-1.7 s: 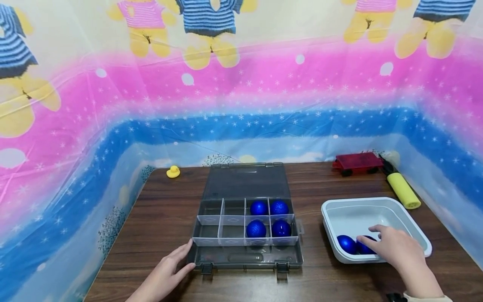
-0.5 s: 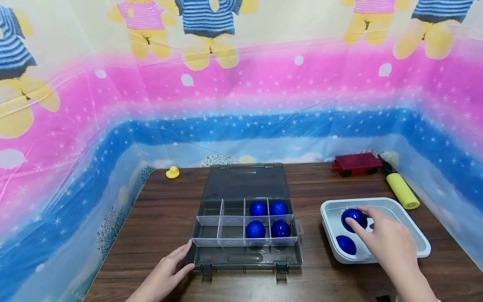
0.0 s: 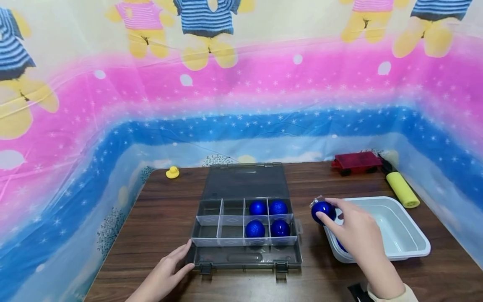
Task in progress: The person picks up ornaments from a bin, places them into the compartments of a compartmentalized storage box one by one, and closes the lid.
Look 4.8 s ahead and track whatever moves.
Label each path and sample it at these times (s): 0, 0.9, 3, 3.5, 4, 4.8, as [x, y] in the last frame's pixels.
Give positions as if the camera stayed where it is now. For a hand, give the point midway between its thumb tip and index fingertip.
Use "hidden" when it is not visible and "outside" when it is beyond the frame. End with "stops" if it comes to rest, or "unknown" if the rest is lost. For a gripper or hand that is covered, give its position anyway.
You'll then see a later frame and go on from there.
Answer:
shiny blue ball ornament: [323, 211] [268, 208] [230, 209] stops
right hand: [313, 204] [260, 201] [228, 199] [230, 200] [235, 204] [269, 210]

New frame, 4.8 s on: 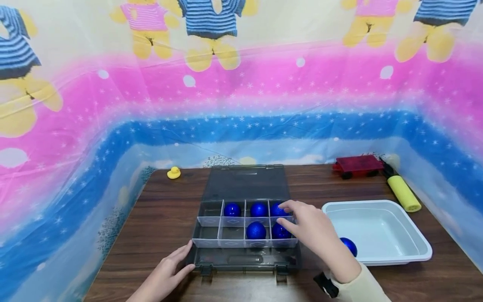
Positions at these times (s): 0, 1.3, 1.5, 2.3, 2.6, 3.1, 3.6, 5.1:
satin blue ball ornament: [348, 247] [348, 247] [348, 247] [345, 247] [346, 245] [352, 233] [342, 217] [255, 207]
right hand: [270, 212] [339, 229] [336, 234] [332, 240] [335, 238] [342, 225] [332, 213] [247, 203]

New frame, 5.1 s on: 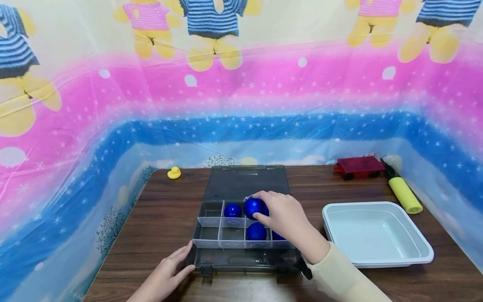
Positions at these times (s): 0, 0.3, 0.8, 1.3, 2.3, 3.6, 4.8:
satin blue ball ornament: [256, 208] [236, 207] [220, 202] [211, 210] stops
left hand: [193, 247] [193, 248] [193, 248] [193, 247] [192, 247] [192, 210] [201, 200]
right hand: [247, 204] [230, 202] [215, 198] [212, 200] [247, 198] [286, 201] [286, 201]

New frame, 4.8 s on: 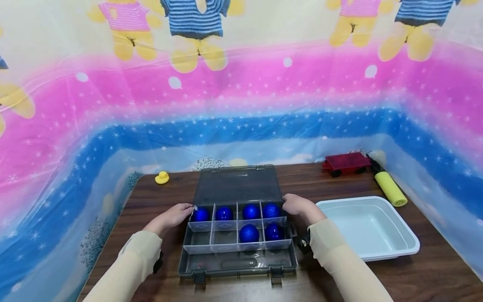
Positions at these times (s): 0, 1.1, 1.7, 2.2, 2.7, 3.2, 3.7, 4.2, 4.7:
translucent gray storage box lid: [237, 185] [235, 171] [235, 206] [236, 225] [236, 232] stops
right hand: [277, 201] [278, 198] [278, 195] [278, 232] [275, 254] [266, 263] [269, 257] [271, 252] [273, 252]

